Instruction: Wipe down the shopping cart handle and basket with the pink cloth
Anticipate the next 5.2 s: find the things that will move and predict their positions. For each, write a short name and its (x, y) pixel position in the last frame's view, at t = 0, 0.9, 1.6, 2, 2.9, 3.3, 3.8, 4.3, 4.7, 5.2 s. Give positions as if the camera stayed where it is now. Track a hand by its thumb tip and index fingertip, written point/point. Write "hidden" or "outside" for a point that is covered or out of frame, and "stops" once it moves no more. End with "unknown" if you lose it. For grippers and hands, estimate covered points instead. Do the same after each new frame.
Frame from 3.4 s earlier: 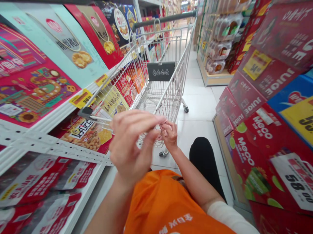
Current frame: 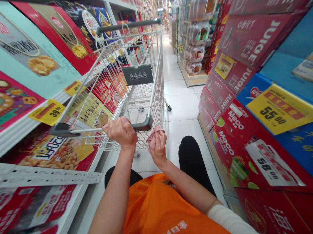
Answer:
metal shopping cart: (130, 94) (131, 96) (127, 95) (126, 96) (122, 96) (122, 96) (125, 99) stops
pink cloth: (155, 137) (156, 145) (150, 122) (148, 122) (144, 118) (145, 116) (132, 157) (149, 165) (150, 164) (140, 162)
left hand: (121, 120)/(130, 126) (125, 120)/(131, 127) (128, 119)/(134, 127) (122, 123)/(125, 128) (141, 145)/(135, 114) (134, 149)/(137, 110) (130, 155)/(134, 146) (141, 160)/(145, 154) (142, 160)/(144, 153) (131, 159)/(135, 148)
right hand: (153, 141)/(154, 132) (154, 148)/(152, 151) (145, 123)/(140, 117) (144, 119)/(143, 121) (140, 117)/(143, 114) (140, 119)/(137, 120) (135, 171)/(119, 157) (157, 120)/(147, 119) (151, 119)/(144, 119) (134, 156)/(133, 146)

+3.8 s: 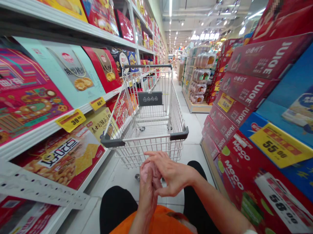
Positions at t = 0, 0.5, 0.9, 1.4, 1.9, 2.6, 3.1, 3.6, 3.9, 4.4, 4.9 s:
pink cloth: (149, 172) (161, 184) (163, 183) (157, 178) (160, 172) (162, 185) (173, 203) (162, 189) (163, 191) (154, 196) (150, 202)
left hand: (150, 168)/(150, 161) (156, 176)/(156, 172) (157, 176)/(156, 171) (151, 172)/(151, 163) (155, 178)/(152, 160) (155, 177)/(155, 176) (160, 186)/(163, 189) (135, 188)/(154, 174) (152, 199)/(156, 188) (134, 212)/(133, 197) (131, 206)/(127, 200)
right hand: (154, 185)/(144, 167) (181, 138)/(175, 135) (174, 137)/(168, 135) (157, 168)/(157, 158) (159, 180)/(163, 164) (169, 168)/(176, 174) (174, 164)/(168, 174) (175, 181)/(173, 178) (180, 180)/(177, 176) (183, 177)/(187, 173) (175, 174)/(169, 183)

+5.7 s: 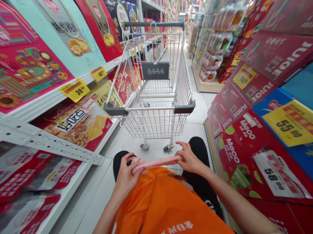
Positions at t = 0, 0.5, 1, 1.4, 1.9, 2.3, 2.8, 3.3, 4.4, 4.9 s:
metal shopping cart: (154, 88) (154, 88) (154, 88) (154, 88) (154, 88) (154, 88) (151, 87) (152, 86) (153, 83) (155, 81)
pink cloth: (156, 162) (157, 168) (158, 170) (163, 161) (170, 150) (191, 122) (183, 107) (150, 109) (170, 100) (163, 98)
left hand: (144, 169)/(141, 166) (148, 172)/(147, 168) (151, 175)/(149, 171) (160, 163)/(159, 161) (164, 157)/(171, 151) (166, 142)/(171, 128) (122, 100)/(119, 110) (124, 100)/(122, 108) (130, 93)/(127, 100) (138, 94)/(139, 102)
right hand: (178, 161)/(176, 160) (170, 153)/(172, 154) (162, 160)/(165, 154) (168, 162)/(162, 157) (168, 159)/(168, 145) (188, 127)/(195, 113) (179, 113)/(181, 97) (148, 114)/(147, 101) (170, 101)/(168, 97) (163, 100)/(160, 95)

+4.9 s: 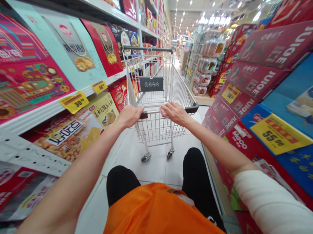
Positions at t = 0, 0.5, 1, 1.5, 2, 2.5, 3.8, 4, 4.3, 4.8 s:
pink cloth: (164, 110) (140, 112) (172, 113) (156, 125) (148, 125) (146, 129) (175, 120) (185, 114) (186, 121) (193, 123)
left hand: (142, 107)/(141, 114) (128, 102)/(139, 96) (128, 103)/(147, 115) (143, 99)/(145, 118) (148, 96)/(154, 115) (150, 97)/(156, 116) (156, 114)/(148, 122) stops
right hand: (164, 113)/(162, 108) (140, 116)/(139, 107) (171, 114)/(169, 106) (152, 130)/(149, 126) (146, 134)/(141, 130) (143, 136)/(138, 133) (172, 127)/(170, 123) (178, 124)/(177, 119) (184, 126)/(182, 122) (194, 125)/(191, 121)

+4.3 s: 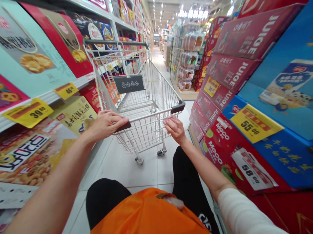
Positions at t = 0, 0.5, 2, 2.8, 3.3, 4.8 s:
metal shopping cart: (137, 98) (139, 96) (143, 95) (143, 93) (142, 92) (138, 93)
pink cloth: (169, 122) (176, 122) (174, 113) (163, 113) (161, 111) (149, 120)
left hand: (128, 120)/(124, 128) (129, 120)/(124, 127) (138, 120)/(138, 116) (137, 95)/(144, 107) (139, 89)/(146, 104) (136, 101)/(134, 112)
right hand: (167, 128)/(164, 124) (178, 125)/(175, 121) (170, 122)/(169, 115) (161, 120)/(158, 114) (159, 116)/(155, 112) (148, 126)/(143, 122)

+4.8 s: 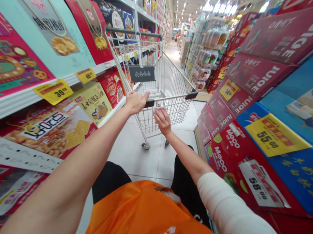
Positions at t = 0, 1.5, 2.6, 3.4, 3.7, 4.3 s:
metal shopping cart: (153, 86) (154, 84) (153, 79) (154, 81) (154, 79) (155, 78)
pink cloth: (158, 114) (162, 113) (153, 115) (159, 116) (174, 115) (188, 96)
left hand: (149, 93)/(145, 104) (157, 94)/(157, 95) (163, 95)/(156, 101) (161, 95)/(155, 101) (160, 95)/(156, 101) (160, 94)/(158, 101)
right hand: (157, 119)/(153, 114) (158, 117)/(155, 112) (149, 120)/(145, 114) (156, 124)/(152, 120) (172, 118)/(170, 113) (186, 98)/(181, 93)

